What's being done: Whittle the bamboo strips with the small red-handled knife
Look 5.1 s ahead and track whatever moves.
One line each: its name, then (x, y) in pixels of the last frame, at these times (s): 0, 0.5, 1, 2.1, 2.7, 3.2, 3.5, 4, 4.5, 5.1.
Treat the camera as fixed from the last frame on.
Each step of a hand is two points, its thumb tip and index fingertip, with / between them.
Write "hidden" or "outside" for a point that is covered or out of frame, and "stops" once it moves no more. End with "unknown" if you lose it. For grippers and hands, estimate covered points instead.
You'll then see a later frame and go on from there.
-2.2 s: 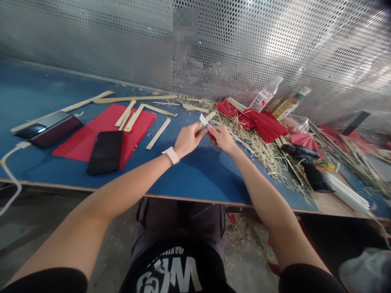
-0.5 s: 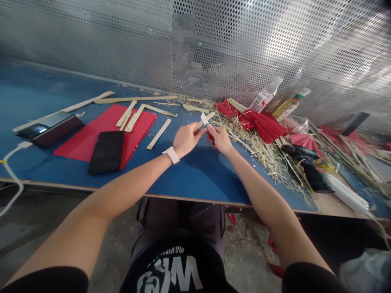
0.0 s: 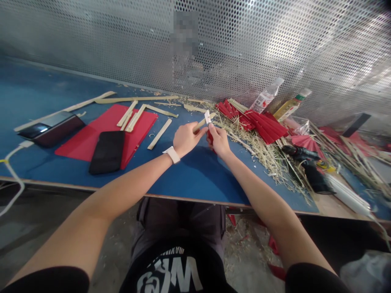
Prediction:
small red-handled knife: (210, 128) (211, 127) (211, 126) (216, 125) (219, 126) (218, 127) (218, 127) (217, 128) (218, 127) (215, 132)
left hand: (208, 127)/(194, 135) (209, 126)/(192, 135) (210, 126)/(192, 135) (198, 106)/(205, 118) (206, 114)/(214, 119) (203, 116)/(213, 117) (199, 114)/(212, 117) (196, 111)/(212, 119) (197, 107)/(213, 116) (198, 109)/(214, 115)
right hand: (208, 117)/(209, 135) (211, 117)/(210, 135) (212, 117)/(210, 135) (209, 124)/(210, 129) (206, 123)/(207, 128) (203, 129)/(207, 127) (203, 127)/(206, 128) (204, 127)/(207, 128) (204, 124)/(206, 123) (198, 130)/(203, 132)

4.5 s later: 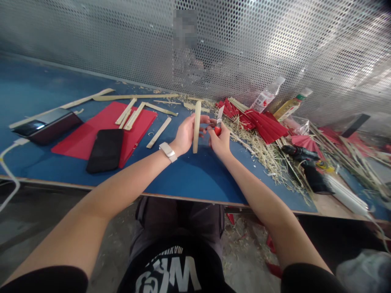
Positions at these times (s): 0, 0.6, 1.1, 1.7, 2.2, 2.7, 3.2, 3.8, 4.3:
small red-handled knife: (218, 126) (215, 131) (225, 125) (221, 126) (219, 124) (224, 123) (231, 123) (231, 123) (221, 124)
flat bamboo strip with rounded tip: (197, 126) (204, 128) (215, 122) (211, 124) (209, 123) (215, 120) (220, 119) (221, 117) (212, 116)
left hand: (197, 105)/(213, 115) (199, 107)/(214, 114) (204, 116)/(202, 113) (181, 101)/(196, 118) (181, 106)/(185, 104) (202, 127)/(202, 115) (218, 134)/(211, 144) (216, 132)/(211, 144) (215, 130)/(211, 139)
right hand: (204, 123)/(206, 122) (198, 129)/(203, 131) (211, 119)/(215, 126) (204, 124)/(212, 129) (205, 120)/(212, 124) (214, 117)/(220, 122) (220, 113)/(220, 113) (219, 114)/(218, 112) (208, 120)/(211, 126)

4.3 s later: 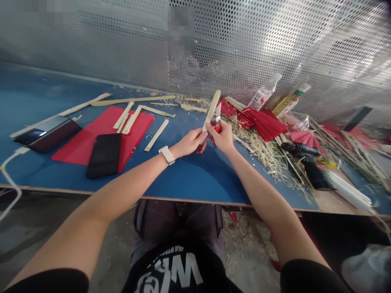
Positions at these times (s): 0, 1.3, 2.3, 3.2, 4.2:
small red-handled knife: (218, 124) (207, 129) (206, 130) (207, 134) (207, 129)
left hand: (212, 131)/(209, 139) (202, 127)/(202, 128) (205, 127)/(202, 132) (206, 131)/(201, 133) (204, 126)/(206, 127)
right hand: (204, 121)/(208, 126) (202, 128)/(207, 139) (203, 129)/(205, 140) (201, 127)/(208, 141) (204, 124)/(205, 137)

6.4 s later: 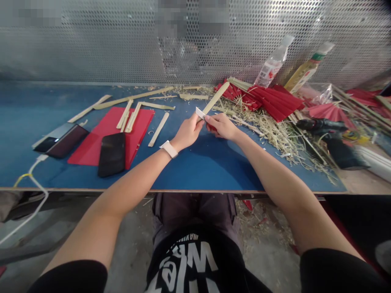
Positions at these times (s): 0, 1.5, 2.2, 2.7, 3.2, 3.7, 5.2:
right hand: (202, 113)/(209, 130) (203, 109)/(211, 125) (203, 105)/(209, 123) (205, 109)/(212, 125) (202, 113)/(211, 128) (203, 113)/(209, 129) (204, 107)/(211, 125)

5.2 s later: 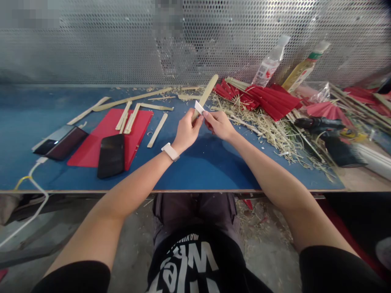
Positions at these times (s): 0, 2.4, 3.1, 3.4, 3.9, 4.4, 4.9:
small red-handled knife: (206, 115) (205, 118) (206, 118) (205, 117) (205, 115) (207, 114) (213, 107)
right hand: (202, 108)/(210, 125) (200, 112)/(211, 129) (199, 110)/(210, 128) (199, 108)/(210, 126) (200, 102)/(205, 123) (202, 101)/(200, 122) (208, 98)/(210, 122)

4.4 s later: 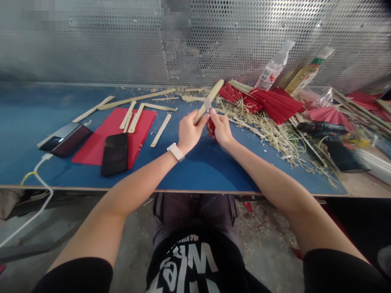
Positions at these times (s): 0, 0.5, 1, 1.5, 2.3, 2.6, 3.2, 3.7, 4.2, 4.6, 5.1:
small red-handled knife: (210, 116) (217, 108) (209, 118) (209, 121) (209, 121) (209, 120) (209, 118) (212, 113) (208, 118) (209, 120) (210, 122)
flat bamboo strip with rounded tip: (206, 104) (206, 105) (206, 109) (207, 112) (208, 113) (208, 112) (206, 112) (206, 110) (206, 111) stops
left hand: (210, 113)/(202, 123) (203, 112)/(209, 109) (209, 117)/(209, 116) (210, 119)/(209, 123) (209, 121)/(209, 124) (209, 120)/(210, 122) (210, 117)/(208, 121) (206, 115)/(208, 118) unknown
right hand: (206, 103)/(203, 123) (212, 100)/(213, 123) (203, 111)/(211, 130) (204, 112)/(212, 131) (201, 113)/(214, 130) (202, 112)/(213, 128) (204, 108)/(213, 127) (208, 102)/(208, 125) (202, 110)/(211, 129) (201, 112)/(214, 129) (202, 113)/(215, 132)

